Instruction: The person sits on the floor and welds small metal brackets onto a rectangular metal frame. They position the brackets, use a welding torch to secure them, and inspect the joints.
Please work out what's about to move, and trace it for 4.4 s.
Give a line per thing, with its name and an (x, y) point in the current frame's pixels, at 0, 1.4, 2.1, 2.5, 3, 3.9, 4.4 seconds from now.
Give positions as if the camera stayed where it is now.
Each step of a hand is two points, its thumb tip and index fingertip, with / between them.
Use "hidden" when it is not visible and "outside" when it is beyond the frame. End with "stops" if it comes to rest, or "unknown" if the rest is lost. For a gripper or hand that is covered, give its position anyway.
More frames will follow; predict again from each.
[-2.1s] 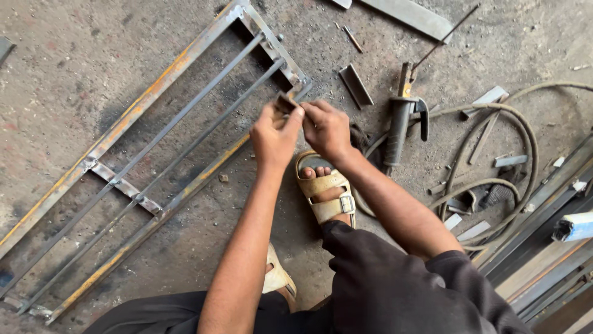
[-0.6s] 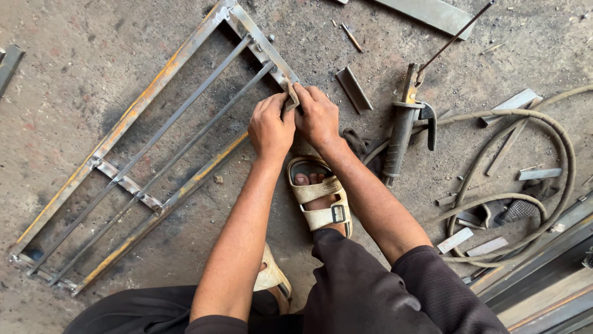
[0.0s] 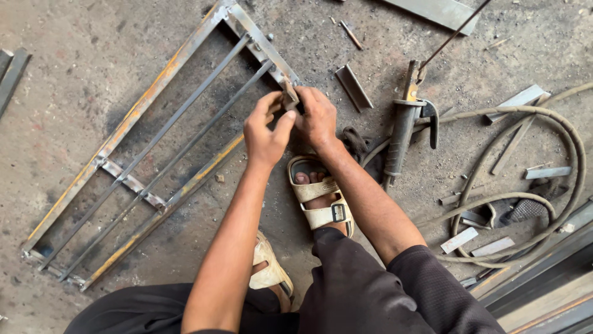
left hand: (290, 109)/(281, 89) (277, 104)/(276, 99) (276, 102)/(275, 98) stops
right hand: (290, 105)/(294, 88) (283, 103)/(295, 87) (283, 100)/(296, 86) (356, 121)/(384, 102) (380, 129)/(420, 112) (284, 99)/(294, 84) (285, 104)/(302, 85)

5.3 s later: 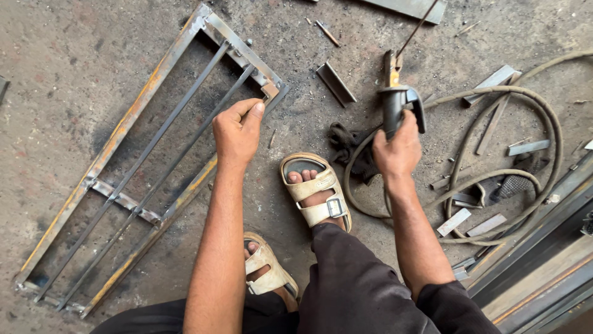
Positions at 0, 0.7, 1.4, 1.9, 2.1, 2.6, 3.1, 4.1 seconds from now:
small rusty angle bracket: (270, 91) (269, 91) (268, 91) (268, 90) (266, 91) (259, 91) (260, 87) (254, 89)
welding electrode holder: (394, 106) (370, 144) (387, 122) (500, 59) (450, 70) (456, 60) stops
coiled welding cable: (545, 144) (545, 144) (545, 144) (545, 144) (545, 144) (545, 144) (569, 216) (585, 218)
left hand: (260, 105)/(259, 101) (259, 104)/(258, 100) (255, 104)/(255, 100) (257, 105)/(256, 100) (253, 105)/(252, 101) (245, 104)/(245, 99) (240, 105)/(244, 100) (238, 103)/(240, 98)
right hand: (383, 132)/(406, 111) (369, 170)/(361, 158) (382, 136)/(380, 134) (472, 79)/(517, 59) (421, 112)/(445, 97) (436, 201)/(450, 188) (431, 238)/(456, 228) (378, 229)/(399, 215)

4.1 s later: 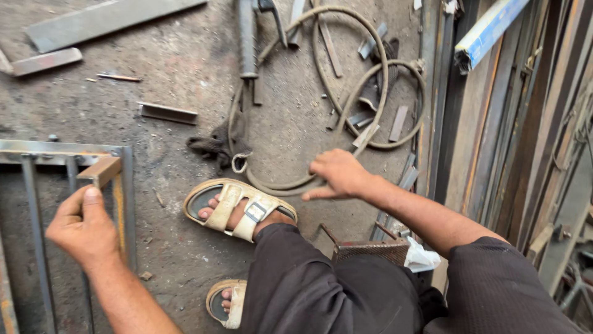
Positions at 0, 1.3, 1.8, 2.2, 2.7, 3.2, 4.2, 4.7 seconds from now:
small rusty angle bracket: (101, 171) (98, 170) (106, 169) (103, 164) (107, 165) (106, 165) (117, 160) (118, 160)
coiled welding cable: (385, 88) (371, 22) stops
left hand: (94, 194)/(93, 188) (89, 194)/(85, 187) (98, 190)/(99, 186) (105, 183)/(103, 180) (123, 176)/(120, 174) (126, 175)/(121, 176) (107, 175)/(106, 174) (113, 176)/(108, 177)
right hand: (307, 200)/(317, 173) (315, 135)/(320, 109) (226, 71)/(236, 39) (196, 56)/(199, 10) outside outside (138, 167)/(122, 144) (141, 169)/(127, 149)

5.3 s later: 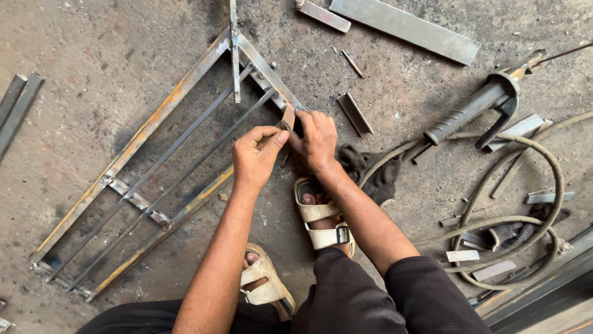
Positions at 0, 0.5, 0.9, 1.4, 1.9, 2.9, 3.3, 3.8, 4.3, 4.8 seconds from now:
right hand: (287, 130)/(297, 112) (287, 128)/(298, 111) (287, 128)/(297, 113) (287, 128)/(298, 113) (288, 128)/(297, 113) (288, 129)/(302, 115) (288, 127)/(297, 112) (287, 127)/(297, 113) (389, 126)/(427, 117) (440, 105)/(485, 110)

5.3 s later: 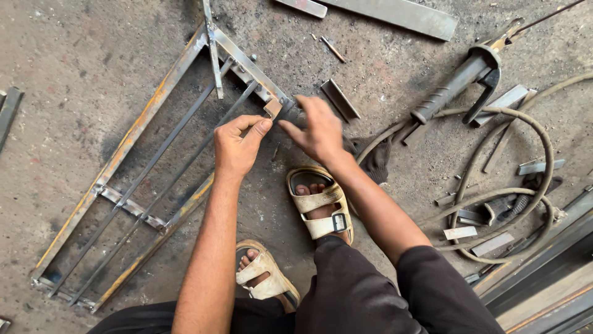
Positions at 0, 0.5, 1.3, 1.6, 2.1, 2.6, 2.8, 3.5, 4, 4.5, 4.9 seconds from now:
right hand: (290, 122)/(303, 99) (278, 120)/(283, 103) (278, 120)/(284, 104) (277, 120)/(284, 104) (278, 119)/(284, 104) (327, 115)/(348, 99) (423, 96)/(464, 90) (437, 81)/(470, 76) (277, 119)/(285, 102) stops

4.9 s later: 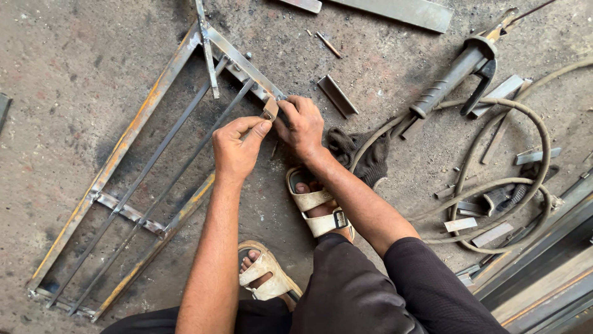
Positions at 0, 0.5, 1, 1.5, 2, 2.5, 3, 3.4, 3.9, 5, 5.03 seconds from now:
welding electrode holder: (465, 64) (465, 64) (465, 64) (465, 66) (466, 72) (420, 115) (347, 130) (353, 134) (386, 147) (376, 152) (376, 152)
right hand: (274, 118)/(280, 103) (274, 117)/(280, 103) (315, 116)/(330, 103) (456, 81)/(501, 87) (490, 71)/(480, 67) (425, 134)/(425, 92) (337, 169)/(361, 114) (340, 168)/(364, 115) (368, 181)/(399, 127) (365, 191)/(389, 134) (365, 191)/(388, 134)

